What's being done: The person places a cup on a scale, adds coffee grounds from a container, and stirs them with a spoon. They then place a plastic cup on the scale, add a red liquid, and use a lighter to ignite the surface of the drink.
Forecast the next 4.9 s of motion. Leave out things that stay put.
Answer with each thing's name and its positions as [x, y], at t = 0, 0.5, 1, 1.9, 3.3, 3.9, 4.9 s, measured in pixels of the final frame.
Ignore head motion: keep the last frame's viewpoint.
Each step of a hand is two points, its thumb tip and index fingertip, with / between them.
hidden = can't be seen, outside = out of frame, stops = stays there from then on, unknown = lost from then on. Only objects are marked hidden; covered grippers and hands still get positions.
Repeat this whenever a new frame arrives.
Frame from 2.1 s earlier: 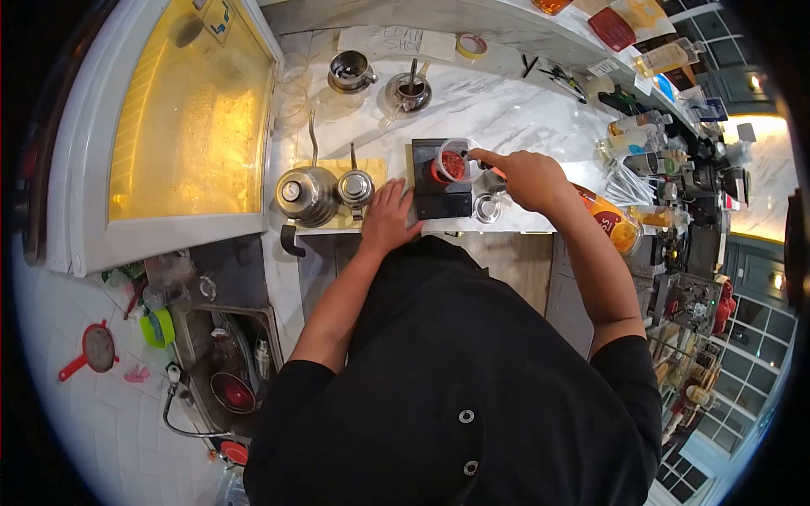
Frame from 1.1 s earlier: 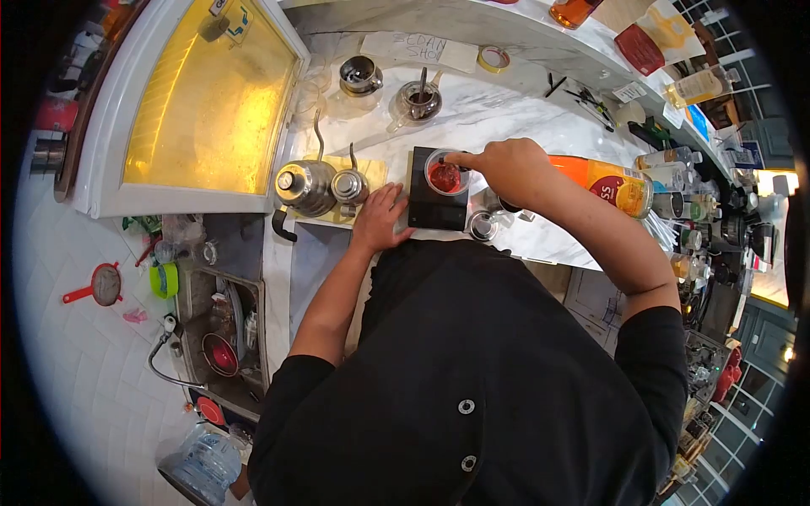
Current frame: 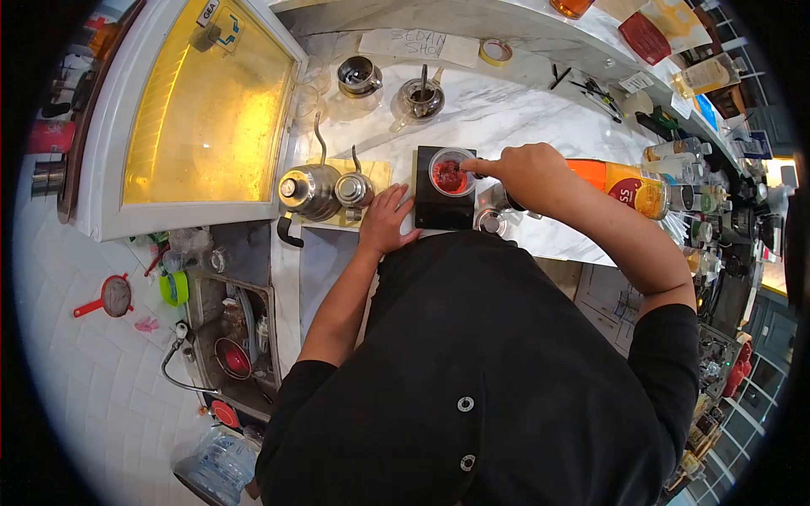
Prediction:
orange syrup bottle with pour spout: [604, 178] [600, 175] [592, 178] [590, 184] [590, 176] [581, 179] [588, 178]
right hand: [509, 177]/[464, 161] [508, 181]/[464, 156] [498, 179]/[454, 161] [498, 188]/[458, 167] [499, 173]/[457, 156] [492, 180]/[450, 165] [499, 178]/[456, 157]

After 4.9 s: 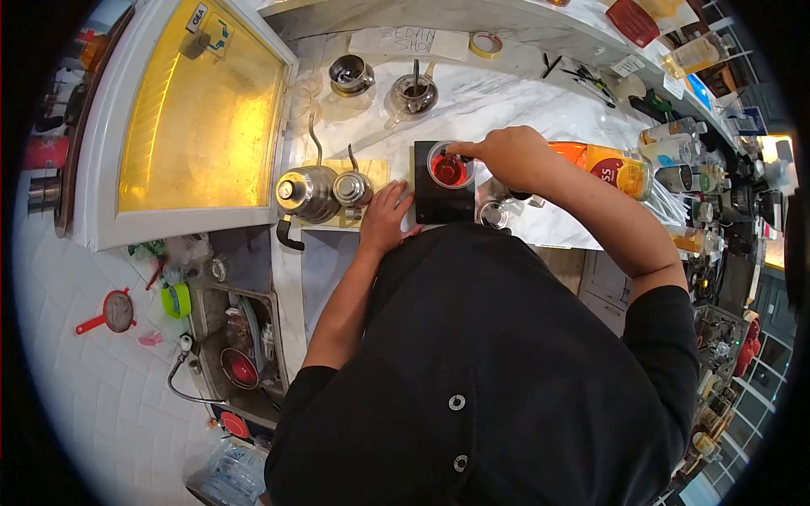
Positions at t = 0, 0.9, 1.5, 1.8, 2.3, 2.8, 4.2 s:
orange syrup bottle with pour spout: [587, 161] [586, 155] [580, 163] [588, 159] [583, 166] [594, 166] [611, 188]
right hand: [498, 166]/[454, 148] [495, 161]/[455, 148] [492, 168]/[450, 157] [498, 166]/[457, 148] [495, 175]/[455, 160] [506, 177]/[465, 152] [510, 169]/[471, 146]

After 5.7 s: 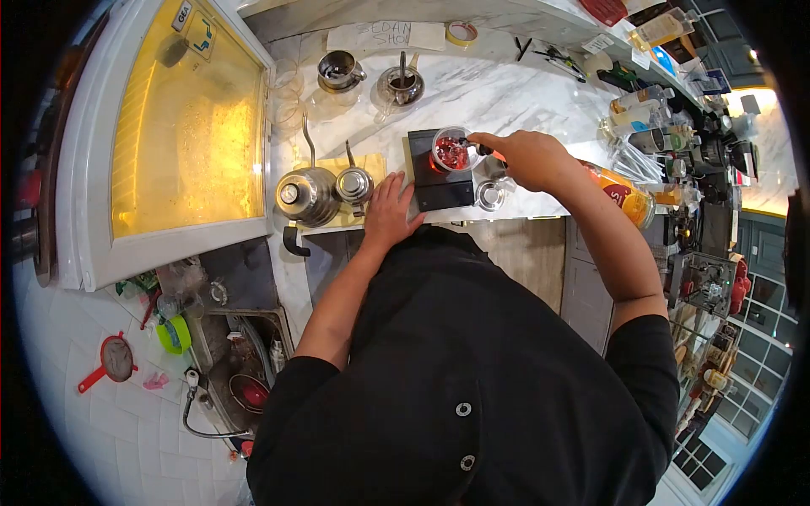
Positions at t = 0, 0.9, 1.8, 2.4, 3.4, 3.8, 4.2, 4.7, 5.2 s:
orange syrup bottle with pour spout: [602, 185] [597, 183] [605, 179] [603, 181] [597, 184] [588, 185] stops

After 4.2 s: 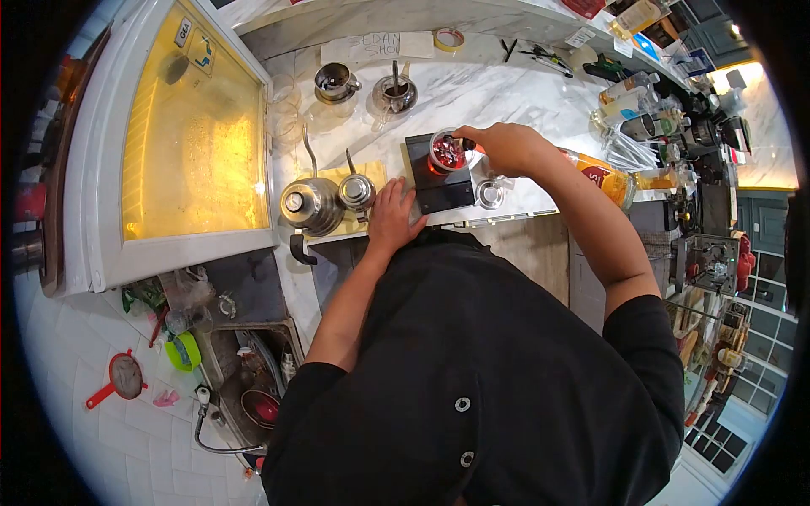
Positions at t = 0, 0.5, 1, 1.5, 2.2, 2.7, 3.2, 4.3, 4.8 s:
orange syrup bottle with pour spout: [580, 167] [585, 170] [579, 171] [584, 170] [584, 170] [587, 175] [585, 170] [598, 179] [595, 173]

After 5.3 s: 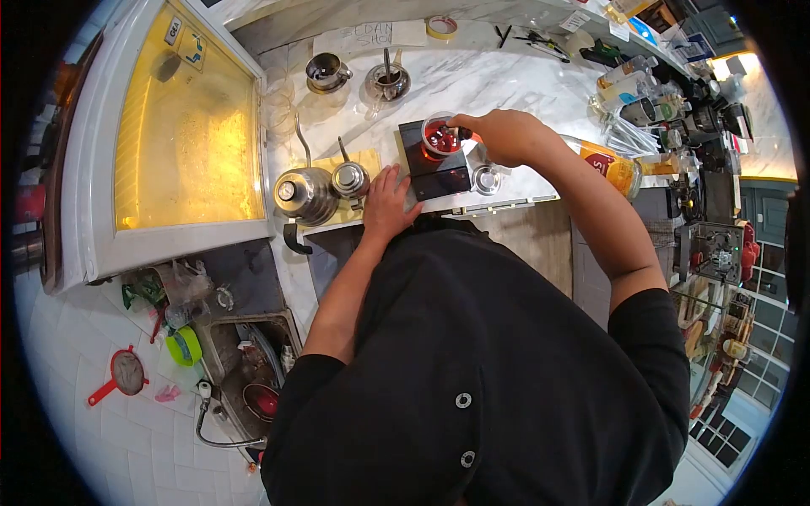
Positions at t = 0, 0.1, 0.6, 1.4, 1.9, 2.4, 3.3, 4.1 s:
right hand: [496, 144]/[456, 122] [494, 142]/[453, 121] [504, 144]/[464, 117] [499, 143]/[459, 115] [488, 145]/[449, 114] [498, 151]/[461, 120] [493, 147]/[459, 110] [496, 141]/[459, 104]

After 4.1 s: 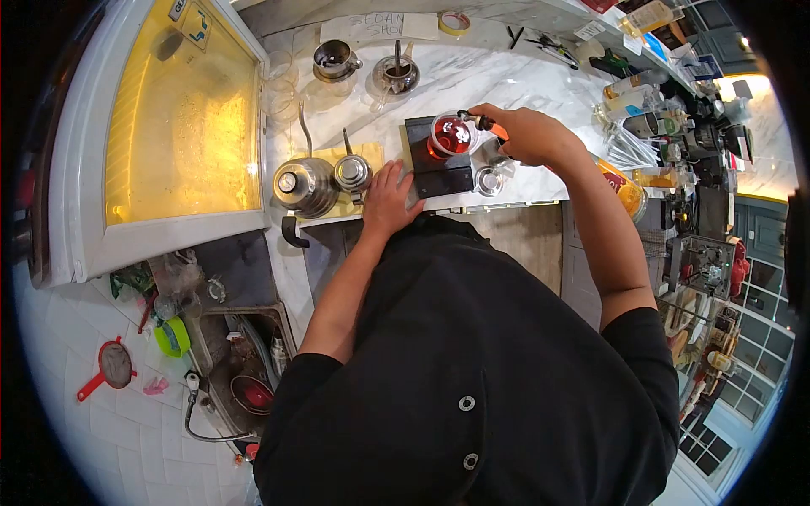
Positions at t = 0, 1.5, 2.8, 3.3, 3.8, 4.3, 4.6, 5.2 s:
orange syrup bottle with pour spout: [600, 173] [593, 184] [591, 165] [601, 150] [593, 143] [593, 141] [584, 136] [597, 135]
right hand: [507, 146]/[473, 105] [503, 155]/[472, 114] [506, 148]/[467, 123] [517, 138]/[479, 114] [511, 137]/[469, 118] [513, 139]/[475, 120] [503, 134]/[466, 119] [520, 135]/[478, 117]

